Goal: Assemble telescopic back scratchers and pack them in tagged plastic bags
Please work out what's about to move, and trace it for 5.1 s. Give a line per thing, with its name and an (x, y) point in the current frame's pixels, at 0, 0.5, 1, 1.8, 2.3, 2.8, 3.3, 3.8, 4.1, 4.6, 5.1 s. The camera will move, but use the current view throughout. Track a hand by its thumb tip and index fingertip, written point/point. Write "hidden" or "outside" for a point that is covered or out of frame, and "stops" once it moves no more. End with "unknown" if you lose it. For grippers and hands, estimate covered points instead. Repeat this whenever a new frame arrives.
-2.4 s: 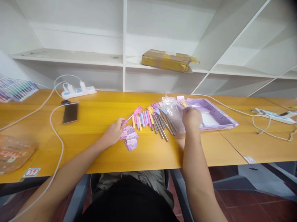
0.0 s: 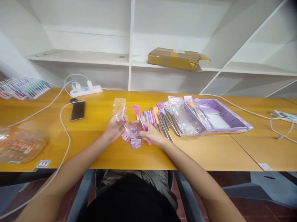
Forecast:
pink telescopic back scratcher: (142, 124) (148, 121) (145, 122) (139, 124) (132, 120) (126, 120) (124, 119) (121, 117) (120, 117) (119, 115) (125, 114)
clear plastic sleeve bag: (122, 117) (128, 114) (123, 119) (116, 116) (114, 112) (107, 111) (109, 112) (110, 111) (116, 113) (117, 112) (122, 111)
left hand: (125, 119)/(128, 113) (125, 117)/(128, 116) (129, 118)/(128, 121) (127, 116)/(126, 117) (120, 111)/(120, 114) (130, 119)/(130, 121) (129, 119)/(129, 120) (128, 118)/(128, 120) (136, 127)/(137, 128) (133, 123)/(132, 125) (136, 126)/(138, 128)
right hand: (137, 134)/(133, 126) (137, 128)/(138, 128) (145, 121)/(140, 128) (139, 126)/(141, 130) (139, 125)/(141, 129) (138, 126)/(139, 130) (138, 128)/(141, 131) (139, 128)/(141, 131) (137, 130)/(139, 132) (140, 130)/(136, 126) (137, 133)/(138, 132)

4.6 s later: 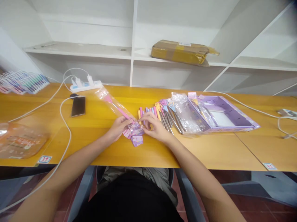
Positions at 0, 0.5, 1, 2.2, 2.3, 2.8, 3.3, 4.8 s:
pink telescopic back scratcher: (121, 111) (127, 111) (126, 113) (142, 133) (142, 137) (132, 156) (129, 157) (129, 167)
clear plastic sleeve bag: (118, 109) (124, 107) (122, 110) (142, 129) (141, 136) (131, 155) (129, 157) (129, 162)
left hand: (135, 120)/(134, 121) (138, 123)/(140, 125) (141, 130)/(139, 129) (143, 135)/(141, 135) (138, 124)/(138, 122) (135, 120)/(134, 119) (133, 118)/(130, 115) (136, 122)/(135, 120)
right hand: (142, 127)/(138, 123) (139, 130)/(140, 129) (140, 125)/(143, 126) (141, 127)/(143, 127) (139, 135)/(141, 135) (142, 122)/(141, 124) (135, 131)/(132, 128) (140, 124)/(141, 122)

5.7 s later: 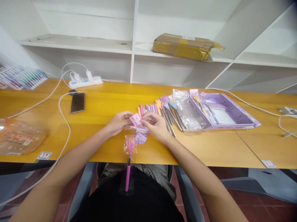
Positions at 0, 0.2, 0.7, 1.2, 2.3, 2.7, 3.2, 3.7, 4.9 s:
pink telescopic back scratcher: (129, 163) (129, 164) (129, 164) (129, 163) (127, 164) (128, 165) (128, 165) (132, 162) (208, 110)
clear plastic sleeve bag: (129, 159) (129, 159) (130, 159) (128, 159) (128, 161) (128, 162) (128, 162) (132, 161) (208, 109)
pink paper tag: (135, 120) (136, 120) (133, 125) (131, 130) (131, 130) (134, 131) (135, 132) (136, 130) (205, 93)
left hand: (137, 120)/(135, 118) (136, 119)/(135, 117) (135, 119)/(133, 116) (135, 117)/(133, 115) (138, 137)/(139, 135) (136, 138)/(134, 139) (137, 138)/(137, 141) (137, 147)/(143, 142) (138, 125)/(136, 124)
right hand: (141, 122)/(143, 119) (141, 122)/(142, 119) (140, 124)/(137, 123) (138, 130)/(132, 127) (138, 131)/(140, 134) (136, 136)/(137, 129) (136, 137)/(144, 137) (140, 130)/(142, 131) (212, 108)/(207, 108)

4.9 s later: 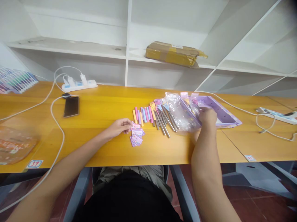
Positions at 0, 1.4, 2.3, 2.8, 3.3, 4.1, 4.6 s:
yellow handle grip: (135, 117) (130, 116) (134, 116) (134, 117) (133, 116) (137, 123) (136, 120)
telescopic metal rod with yellow claw: hidden (165, 120) (170, 106) (161, 109) (161, 109) (160, 112) (160, 112)
left hand: (133, 128)/(131, 127) (133, 122)/(133, 124) (127, 117)/(131, 117) (128, 118)/(131, 118) (128, 120)/(130, 122) (132, 126)/(132, 129) (131, 123)/(129, 129)
right hand: (201, 110)/(197, 110) (160, 113)/(158, 113) (174, 99)/(172, 105) (167, 102)/(166, 107) (167, 103)/(166, 108) (165, 104)/(164, 110) (180, 98)/(171, 104)

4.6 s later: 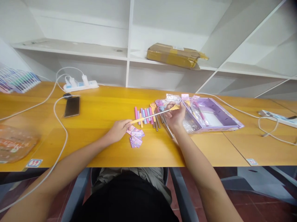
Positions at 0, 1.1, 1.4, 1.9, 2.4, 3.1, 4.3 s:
yellow handle grip: (136, 121) (140, 127) (141, 129) (141, 128) (134, 123) (135, 125) (127, 122)
telescopic metal rod with yellow claw: (161, 113) (162, 117) (161, 118) (159, 118) (152, 117) (149, 119) (146, 119)
left hand: (131, 124)/(129, 130) (137, 129)/(136, 135) (139, 132)/(137, 138) (138, 130)/(137, 136) (129, 127)/(127, 129) (131, 128)/(129, 132) (124, 123)/(117, 130)
right hand: (181, 100)/(172, 105) (177, 102)/(172, 111) (176, 103)/(170, 112) (171, 104)/(166, 108) (161, 106)/(160, 112) (157, 109)/(157, 115) (155, 119)/(157, 114)

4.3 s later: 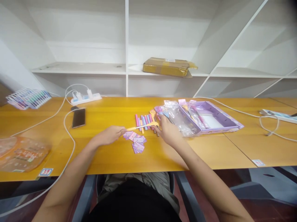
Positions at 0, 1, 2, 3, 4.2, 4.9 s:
yellow handle grip: (129, 129) hidden (107, 154) (128, 157) hidden (97, 147)
telescopic metal rod with yellow claw: (146, 125) (153, 148) (157, 151) (146, 154) (152, 148) (153, 148)
left hand: (127, 130)/(120, 137) (96, 148)/(95, 151) (106, 155)/(107, 155) (130, 158)/(128, 160) unknown

